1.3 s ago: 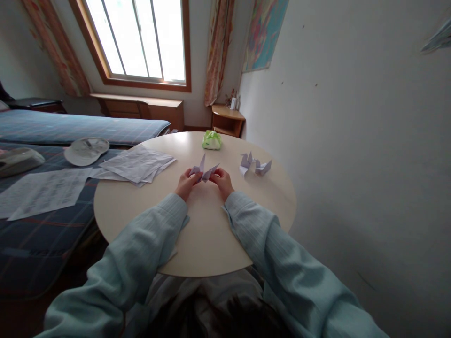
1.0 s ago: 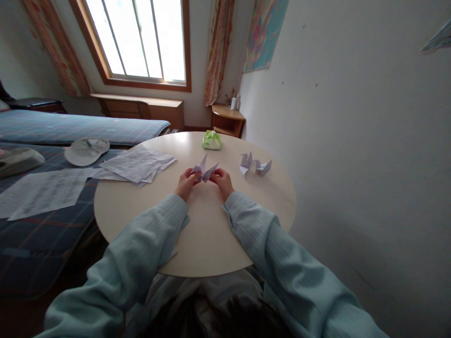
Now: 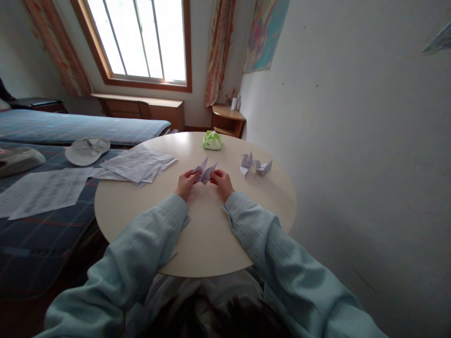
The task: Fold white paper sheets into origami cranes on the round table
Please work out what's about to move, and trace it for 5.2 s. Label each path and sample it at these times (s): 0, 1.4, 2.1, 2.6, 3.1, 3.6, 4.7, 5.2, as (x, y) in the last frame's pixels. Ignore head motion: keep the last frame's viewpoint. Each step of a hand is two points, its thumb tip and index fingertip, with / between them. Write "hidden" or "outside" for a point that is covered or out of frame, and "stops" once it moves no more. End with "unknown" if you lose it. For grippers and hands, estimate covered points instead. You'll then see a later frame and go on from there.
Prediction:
right hand: (209, 173)/(210, 174) (209, 173)/(210, 174) (208, 175)/(209, 175) (208, 173)/(210, 173) (210, 168)/(209, 176) (214, 165)/(209, 176) (213, 165)/(205, 183) (212, 166)/(203, 185)

